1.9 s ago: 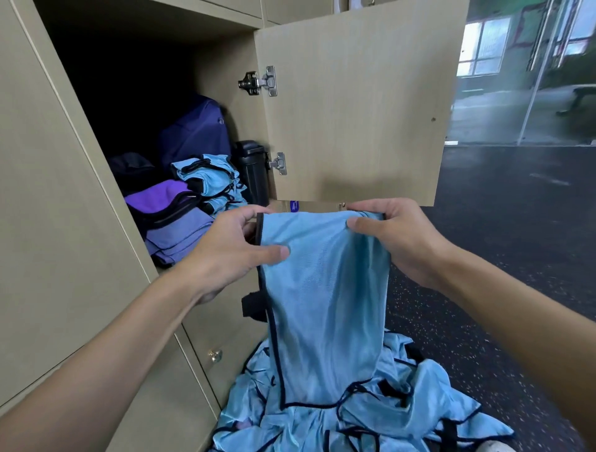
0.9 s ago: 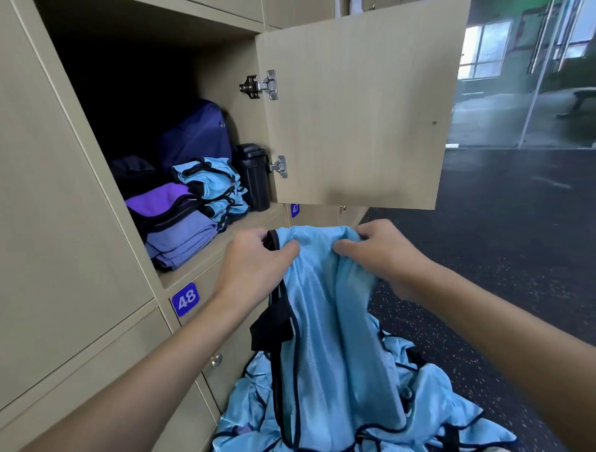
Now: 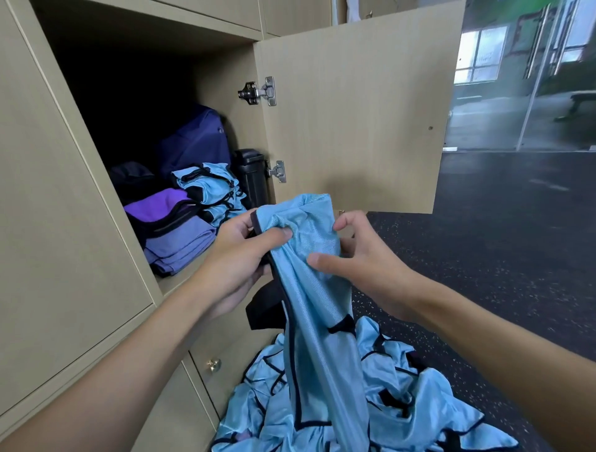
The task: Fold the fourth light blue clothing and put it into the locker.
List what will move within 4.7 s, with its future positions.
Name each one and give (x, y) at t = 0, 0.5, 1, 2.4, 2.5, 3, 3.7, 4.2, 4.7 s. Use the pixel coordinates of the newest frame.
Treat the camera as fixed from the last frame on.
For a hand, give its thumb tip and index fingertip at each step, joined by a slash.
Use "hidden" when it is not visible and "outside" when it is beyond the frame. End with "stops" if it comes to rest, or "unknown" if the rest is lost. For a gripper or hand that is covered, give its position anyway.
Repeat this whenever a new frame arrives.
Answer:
light blue sports bib with black trim: (319, 312) (334, 301) (319, 315) (335, 285) (326, 280) (311, 262) (274, 216) (212, 174) (154, 161)
left hand: (289, 233)/(293, 221) (331, 275)/(283, 195) (314, 252)/(292, 206) (318, 289)/(312, 226) (312, 283)/(308, 227) (313, 278)/(303, 214) (268, 231)/(257, 214) (209, 189)/(190, 163) (159, 175)/(125, 157)
right hand: (308, 260)/(330, 234) (332, 224)/(361, 209) (314, 269)/(305, 239) (322, 244)/(331, 209) (314, 269)/(326, 212) (324, 277)/(312, 248) (286, 238)/(292, 172) (224, 183)/(231, 150) (165, 173)/(159, 138)

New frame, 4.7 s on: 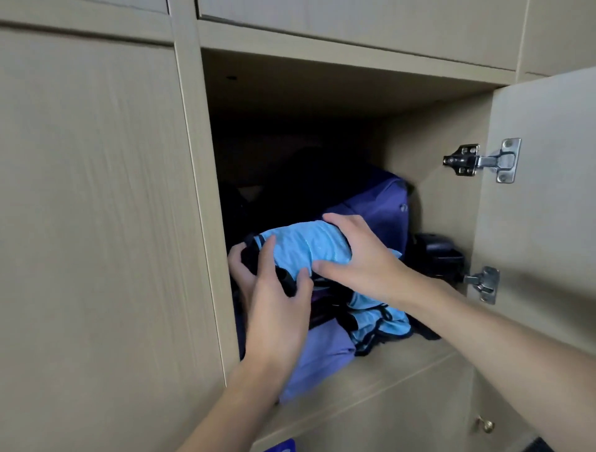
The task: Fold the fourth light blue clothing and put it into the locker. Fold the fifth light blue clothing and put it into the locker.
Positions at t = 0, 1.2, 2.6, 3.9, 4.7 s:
light blue sports bib with black trim: (300, 250) (301, 269) hidden (285, 281) (285, 281)
left hand: (302, 266)/(273, 235) (307, 288)/(281, 250) outside outside unknown
right hand: (311, 262)/(321, 213) (309, 295)/(314, 244) outside outside outside

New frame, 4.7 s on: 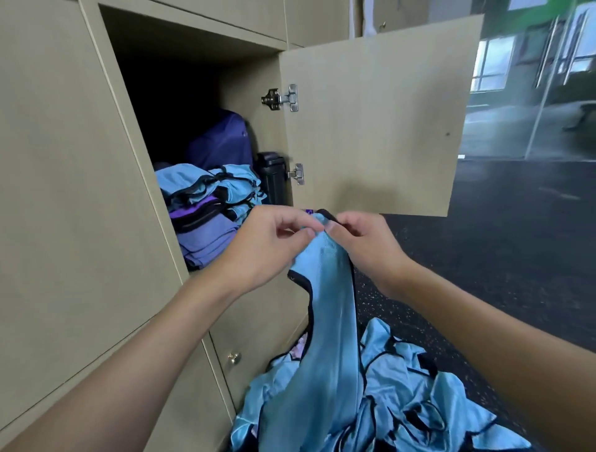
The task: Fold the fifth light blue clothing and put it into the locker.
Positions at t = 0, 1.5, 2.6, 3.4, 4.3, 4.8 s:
light blue sports bib with black trim: (324, 340) (316, 313) (310, 308) (312, 312) (302, 336) (304, 321)
left hand: (308, 229)/(320, 227) (325, 183)/(307, 201) (287, 165)/(280, 178) (263, 168)/(260, 169) (323, 262)/(324, 220) (294, 232)/(287, 231)
right hand: (328, 222)/(333, 241) (319, 225)/(322, 206) (317, 255)/(333, 274) (327, 253)/(325, 255) (331, 253)/(336, 270) (336, 258)/(329, 261)

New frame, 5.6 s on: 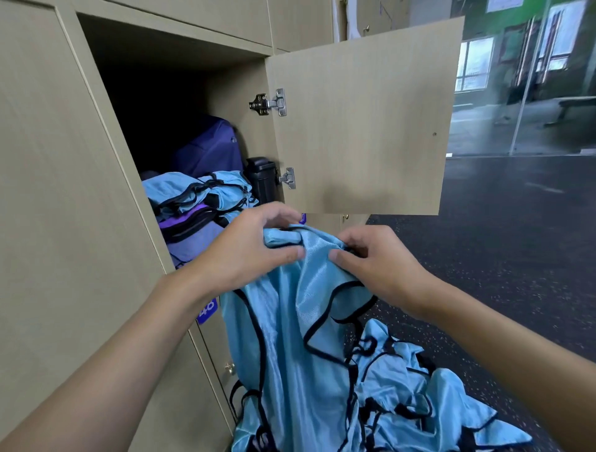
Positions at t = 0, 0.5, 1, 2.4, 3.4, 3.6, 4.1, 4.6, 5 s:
light blue sports bib with black trim: (293, 336) (296, 330) (311, 345) (298, 343) (324, 336) (327, 342) (333, 336) (330, 341) (342, 337)
left hand: (305, 249)/(304, 225) (304, 238)/(302, 237) (340, 267)/(326, 252) (316, 238)/(308, 234) (312, 207)/(324, 216) (322, 210)/(334, 215) (291, 225)/(312, 233) (326, 223)/(340, 228) (326, 238)/(317, 244)
right hand: (331, 250)/(328, 255) (329, 257)/(335, 260) (333, 242)/(343, 249) (342, 221)/(353, 234) (340, 236)/(324, 233) (319, 249)/(313, 254) (333, 231)/(325, 236) (340, 237)/(318, 229) (342, 220)/(334, 224)

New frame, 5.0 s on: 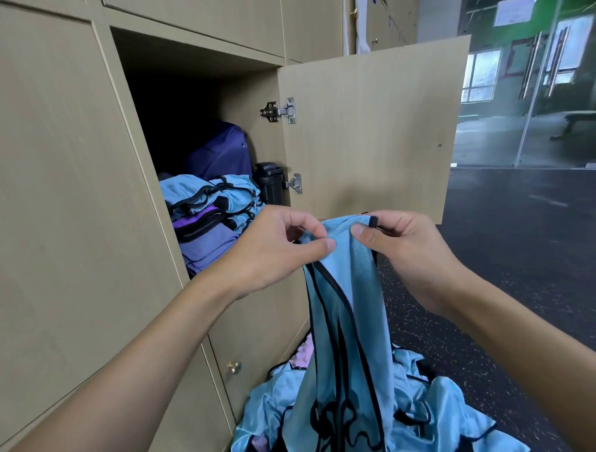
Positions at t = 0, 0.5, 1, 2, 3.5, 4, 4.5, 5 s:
light blue sports bib with black trim: (346, 336) (355, 326) (350, 322) (370, 328) (337, 322) (351, 334) (324, 329) (319, 330)
left hand: (334, 242)/(325, 247) (339, 251)/(319, 204) (337, 232)/(303, 182) (345, 262)/(325, 197) (313, 237)/(289, 193) (316, 250)/(280, 195) (301, 244)/(277, 207) (302, 238)/(282, 205)
right hand: (350, 225)/(342, 229) (355, 214)/(358, 220) (365, 213)/(383, 181) (365, 224)/(390, 187) (345, 269)/(358, 208) (341, 259)/(378, 202) (339, 264)/(380, 206) (319, 286)/(345, 210)

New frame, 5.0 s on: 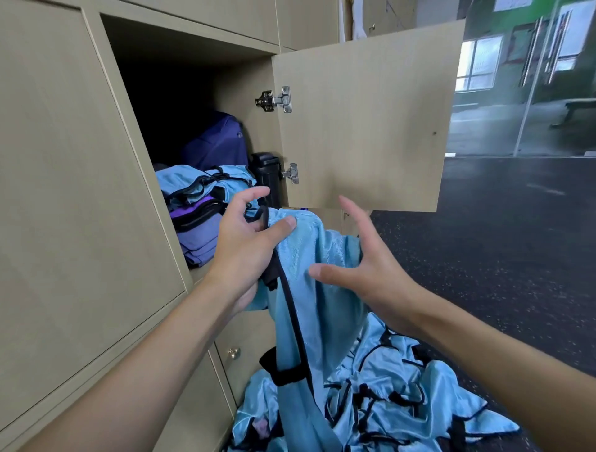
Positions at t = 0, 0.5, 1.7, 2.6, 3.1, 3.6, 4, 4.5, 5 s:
light blue sports bib with black trim: (312, 312) (351, 329) (328, 316) (322, 314) (315, 329) (312, 312) (331, 307) (298, 289) (331, 304)
left hand: (295, 224)/(276, 192) (342, 280)/(284, 209) (281, 249)/(294, 231) (289, 255)/(260, 269) (299, 234)/(282, 263) (291, 257)/(291, 225) (330, 252)/(285, 199) (288, 226)/(251, 204) (333, 303)/(323, 233)
right hand: (311, 270)/(338, 196) (326, 239)/(358, 184) (365, 232)/(360, 228) (355, 249)/(367, 259) (303, 281)/(316, 276) (327, 255)/(316, 234) (325, 246)/(349, 207) (313, 278)/(341, 201) (322, 263)/(317, 236)

